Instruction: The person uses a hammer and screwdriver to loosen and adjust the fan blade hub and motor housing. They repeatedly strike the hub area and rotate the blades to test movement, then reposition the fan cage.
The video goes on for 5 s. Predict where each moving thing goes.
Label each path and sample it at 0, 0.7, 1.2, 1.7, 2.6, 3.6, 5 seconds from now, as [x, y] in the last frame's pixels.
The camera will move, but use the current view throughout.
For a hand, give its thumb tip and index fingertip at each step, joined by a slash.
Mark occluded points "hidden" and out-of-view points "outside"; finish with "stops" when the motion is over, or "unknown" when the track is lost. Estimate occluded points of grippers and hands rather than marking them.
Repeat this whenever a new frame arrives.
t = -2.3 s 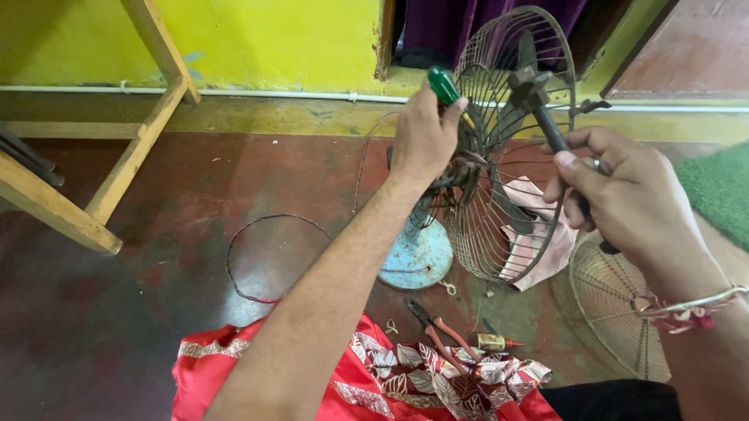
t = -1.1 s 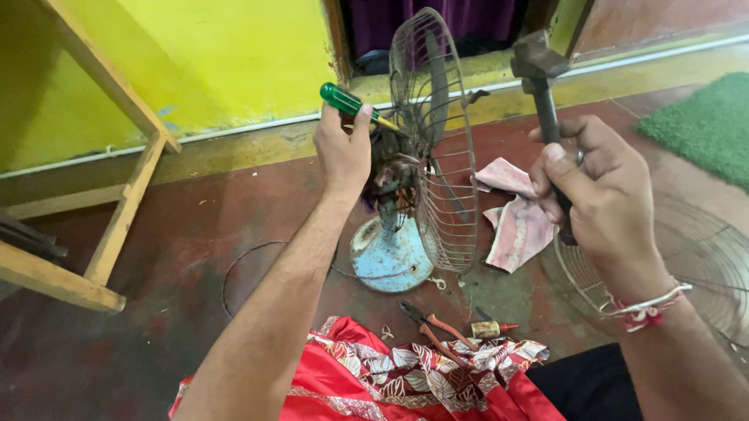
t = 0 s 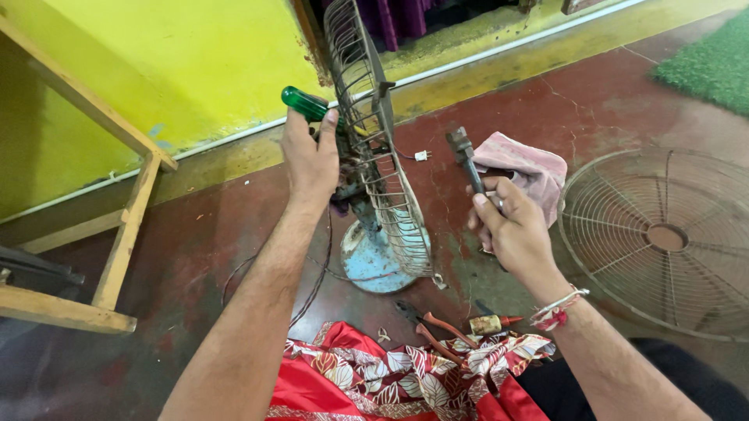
green-handled screwdriver: [324, 113] [326, 109] [319, 105] [307, 107] [305, 105] stops
dark metal hammer: [473, 175] [475, 187] [500, 117] [221, 68] [222, 60] [248, 64] [243, 69]
left hand: [331, 110]/[321, 104] [333, 108]/[317, 99] [328, 105]/[317, 102] [316, 109]/[306, 102] [316, 109]/[309, 101] [318, 110]/[307, 100] [319, 107]/[307, 92]
right hand: [477, 198]/[471, 193] [478, 206]/[471, 201] [499, 151]/[492, 144] [227, 73]/[242, 50] [240, 64]/[244, 49] [256, 65]/[261, 50] [257, 74]/[266, 58]

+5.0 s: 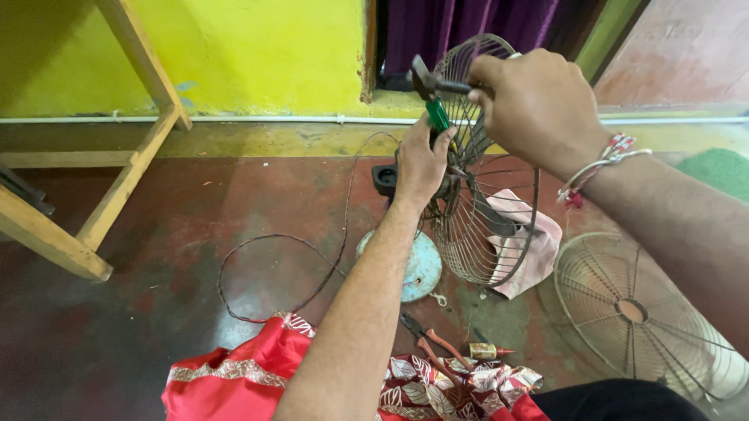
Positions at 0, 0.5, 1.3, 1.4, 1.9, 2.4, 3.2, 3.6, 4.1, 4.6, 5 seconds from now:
green-handled screwdriver: [441, 124] [443, 131] [354, 212] [352, 234] [393, 303] [400, 311] [415, 315] [417, 312] [420, 322] stops
dark metal hammer: [458, 88] [535, 88] [529, 254] [515, 264] [483, 309] [481, 312] [475, 313] [465, 310] [463, 307] [476, 308] [504, 332]
table fan with blue base and wire cage: [454, 179] [454, 179] [454, 179] [454, 179] [454, 179] [454, 179] [454, 179] [454, 179] [454, 179] [454, 179] [450, 196]
left hand: [451, 131]/[440, 117] [449, 129]/[436, 122] [329, 207]/[335, 211] [335, 229]/[339, 236] [384, 298]/[384, 301] [395, 312]/[386, 308] [402, 324]/[398, 320] [403, 319]/[400, 316] [402, 307]/[400, 289] [447, 254]/[430, 227] [449, 232]/[416, 189]
right hand: [472, 95]/[476, 86] [545, 106]/[546, 91] [531, 266]/[526, 265] [518, 275]/[513, 275] [484, 317]/[483, 321] [492, 337]/[494, 337] [485, 322]/[481, 318] [464, 327]/[478, 325] [449, 315]/[454, 298] [483, 299]/[483, 300] [425, 335]/[415, 295]

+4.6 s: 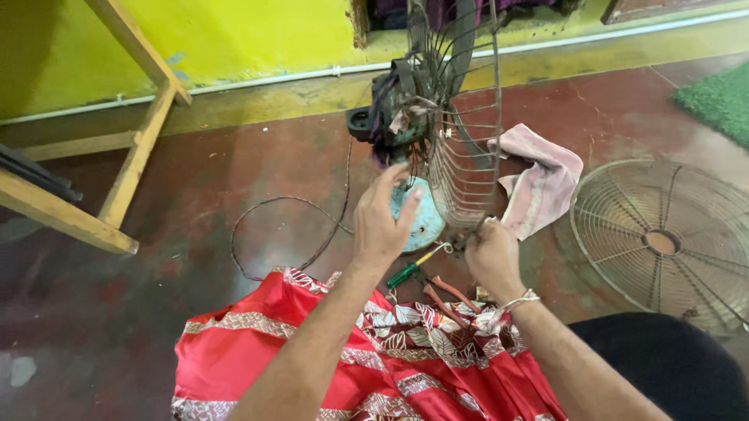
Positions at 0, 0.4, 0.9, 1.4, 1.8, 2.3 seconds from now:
dark metal hammer: [465, 243] [490, 264] hidden hidden hidden hidden
table fan with blue base and wire cage: [424, 123] [420, 129] [406, 137] stops
left hand: [420, 191]/[402, 164] [404, 165]/[365, 122] [278, 133]/[263, 122] [329, 162]/[296, 135] [381, 173]/[376, 139] [381, 175]/[375, 141]
right hand: [475, 234]/[476, 236] [410, 273]/[398, 235] [442, 226]/[444, 197] [430, 220]/[441, 178] [418, 220]/[435, 171] [416, 224]/[434, 171]

